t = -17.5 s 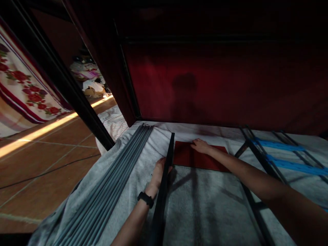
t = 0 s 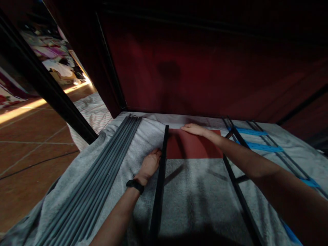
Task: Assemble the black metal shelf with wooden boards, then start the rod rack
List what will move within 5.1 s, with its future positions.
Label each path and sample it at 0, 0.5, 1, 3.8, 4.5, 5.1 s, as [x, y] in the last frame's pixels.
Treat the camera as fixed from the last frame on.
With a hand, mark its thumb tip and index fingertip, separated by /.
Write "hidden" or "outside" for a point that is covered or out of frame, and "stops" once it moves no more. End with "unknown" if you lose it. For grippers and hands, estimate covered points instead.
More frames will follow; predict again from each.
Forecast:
reddish-brown wooden board: [194, 144] [200, 148] [200, 151] [199, 152] [205, 150] [210, 147]
right hand: [182, 129]/[184, 133] [189, 136]/[191, 137] [189, 138]/[192, 140] [188, 142]/[191, 143] [220, 137]/[213, 125] unknown

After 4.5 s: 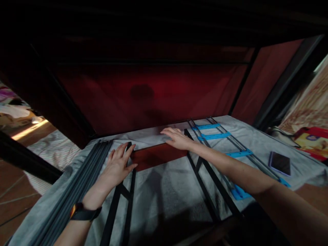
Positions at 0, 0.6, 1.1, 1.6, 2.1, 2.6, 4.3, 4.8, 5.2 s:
reddish-brown wooden board: [159, 154] [166, 151] [169, 150] [172, 152] [174, 151] [173, 152] stops
left hand: [134, 161]/[134, 146] [181, 145]/[179, 135] [189, 143]/[187, 137] [191, 143]/[188, 129] [189, 143]/[192, 139] [188, 145]/[191, 140] [190, 145]/[191, 138] stops

